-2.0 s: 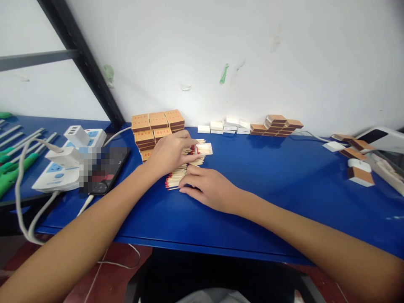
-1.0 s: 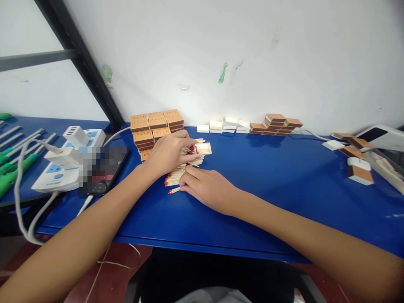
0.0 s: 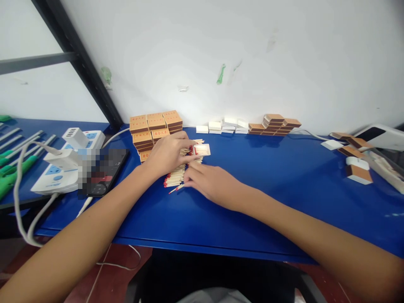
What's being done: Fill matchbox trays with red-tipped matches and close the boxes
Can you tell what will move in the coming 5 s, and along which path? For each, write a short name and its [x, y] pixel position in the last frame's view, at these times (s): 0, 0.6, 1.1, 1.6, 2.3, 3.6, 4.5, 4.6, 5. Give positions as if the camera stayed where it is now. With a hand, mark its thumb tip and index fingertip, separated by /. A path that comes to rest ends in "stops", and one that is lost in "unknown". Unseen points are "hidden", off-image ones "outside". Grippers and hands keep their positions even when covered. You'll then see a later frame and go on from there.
small bunch of red-tipped matches: [181, 186] [203, 151] hidden hidden hidden hidden hidden hidden hidden
small bunch of red-tipped matches: hidden hidden hidden [173, 188] [196, 164] hidden hidden hidden hidden
red-tipped match: hidden hidden hidden hidden [188, 172] [190, 171] [198, 174] [196, 174] [191, 169]
right hand: [186, 182]/[190, 183] [209, 149]/[209, 151] [180, 190]/[180, 190] [179, 188]/[180, 188] [203, 163]/[207, 163] [196, 169]/[198, 170] [202, 171]/[199, 173] [200, 172]/[201, 172] [193, 169]/[197, 170]

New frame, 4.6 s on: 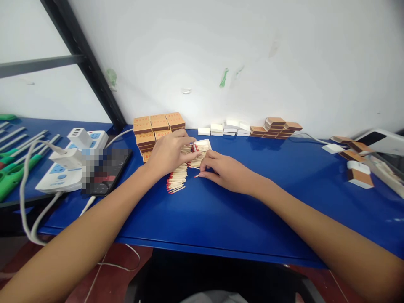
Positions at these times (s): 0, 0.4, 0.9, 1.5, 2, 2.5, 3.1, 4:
small bunch of red-tipped matches: hidden hidden hidden [198, 170] [205, 152] hidden hidden hidden
small bunch of red-tipped matches: hidden hidden hidden hidden hidden [194, 168] [203, 154] hidden
right hand: [201, 173]/[203, 174] [195, 171]/[198, 171] [199, 171]/[200, 173] [203, 169]/[207, 169] [211, 151]/[212, 151] [202, 168]/[200, 170] [210, 156]/[210, 157] [201, 166]/[199, 167]

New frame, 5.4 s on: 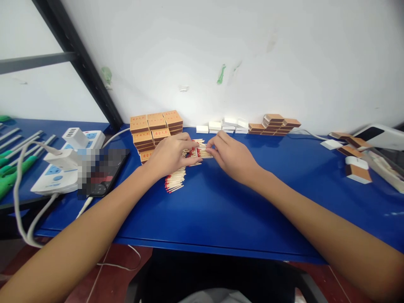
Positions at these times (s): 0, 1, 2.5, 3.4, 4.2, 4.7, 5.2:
white matchbox tray: [203, 152] [198, 145] [201, 151] [199, 146] [201, 148] [199, 145] [200, 148]
small bunch of red-tipped matches: hidden [194, 168] [202, 153] hidden hidden hidden hidden
small bunch of red-tipped matches: hidden hidden hidden [194, 166] [201, 150] hidden hidden
small bunch of red-tipped matches: hidden hidden hidden hidden hidden [193, 165] [201, 152]
left hand: [202, 160]/[200, 149] [196, 151]/[192, 143] [203, 157]/[199, 149] [196, 150]/[193, 145] [200, 154]/[197, 146] [197, 150]/[193, 144] [198, 156]/[194, 147]
right hand: [209, 149]/[209, 150] [201, 165]/[201, 167] [209, 154]/[208, 154] [200, 166]/[200, 167] [209, 152]/[207, 153] [199, 164]/[198, 166] [210, 153]/[209, 153]

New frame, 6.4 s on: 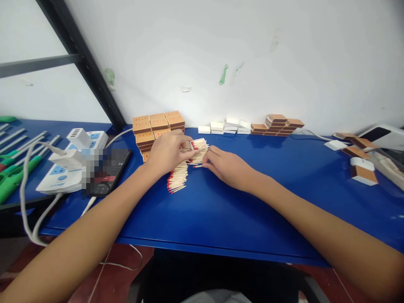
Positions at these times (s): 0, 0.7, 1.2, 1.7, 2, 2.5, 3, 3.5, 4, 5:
white matchbox tray: [199, 145] [205, 151] [207, 152] [209, 156] [210, 161] [211, 167] [212, 163] [210, 155] [210, 155] [213, 157]
orange matchbox sleeve: [277, 118] [277, 118] [277, 118] [277, 118] [277, 118] [277, 118] [276, 116] [253, 140] [241, 152] [234, 155]
small bunch of red-tipped matches: [198, 166] [207, 154] [209, 152] [209, 154] hidden hidden hidden hidden hidden hidden
left hand: [196, 151]/[192, 146] [206, 159]/[202, 150] [206, 159]/[204, 151] [209, 163]/[207, 153] [210, 168]/[206, 161] [208, 174]/[205, 166] [210, 171]/[204, 163] [206, 162]/[202, 155] [206, 162]/[204, 153] [209, 165]/[207, 154]
right hand: [207, 164]/[207, 167] [212, 156]/[214, 152] [214, 153]/[216, 155] [215, 154]/[216, 152] [212, 159]/[215, 157] [228, 147]/[232, 150] [273, 112]/[285, 112] [248, 139]/[259, 133] [241, 160]/[234, 152] [231, 165]/[226, 154]

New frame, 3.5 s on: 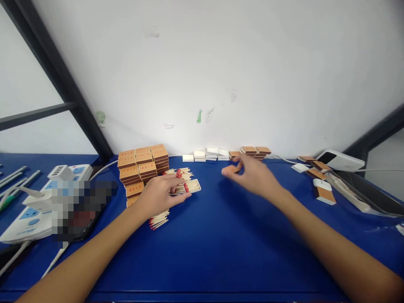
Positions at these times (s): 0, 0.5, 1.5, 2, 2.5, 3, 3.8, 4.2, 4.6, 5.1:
orange matchbox sleeve: [230, 170] [220, 182] [212, 188] [211, 186] [212, 181] [201, 197] [169, 164] [155, 150] [159, 151] [160, 151]
left hand: [189, 193]/[186, 186] [189, 193]/[187, 184] [192, 197]/[190, 185] [191, 197]/[190, 185] [192, 192]/[190, 179] [205, 213]/[200, 186] [205, 216]/[195, 208] [203, 214]/[194, 208] [184, 184]/[184, 183] [186, 183]/[183, 184]
right hand: [226, 168]/[235, 162] [221, 189]/[215, 180] [211, 196]/[207, 184] [210, 194]/[205, 182] [210, 189]/[205, 173] [205, 200]/[196, 178] [172, 172]/[171, 161] [150, 169]/[152, 162] [164, 161]/[163, 158] [194, 158]/[193, 158]

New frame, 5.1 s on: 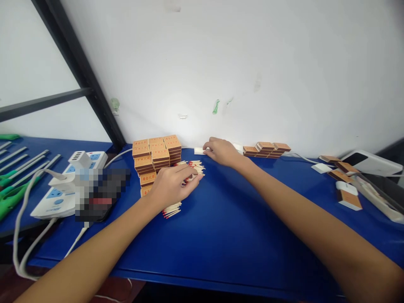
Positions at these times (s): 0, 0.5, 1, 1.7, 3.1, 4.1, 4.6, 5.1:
white matchbox tray: [200, 151] [197, 166] [195, 160] [197, 167] [204, 175] [210, 184] [203, 170] [197, 166]
small bunch of red-tipped matches: hidden hidden [173, 215] [191, 215] [210, 201] [210, 185] hidden hidden
red-tipped match: hidden hidden hidden hidden hidden [212, 198] [209, 200] [186, 192]
left hand: [200, 176]/[196, 177] [196, 174]/[192, 161] [193, 167]/[187, 157] [194, 173]/[190, 164] [200, 182]/[198, 172] [206, 190]/[204, 176] [200, 177]/[196, 166] [195, 172]/[192, 161]
right hand: [205, 151]/[204, 151] [202, 169]/[203, 170] [183, 213]/[183, 211] [195, 213]/[199, 213] [215, 199]/[218, 203] [218, 183]/[217, 185] [215, 196]/[216, 197] [192, 189]/[194, 191]

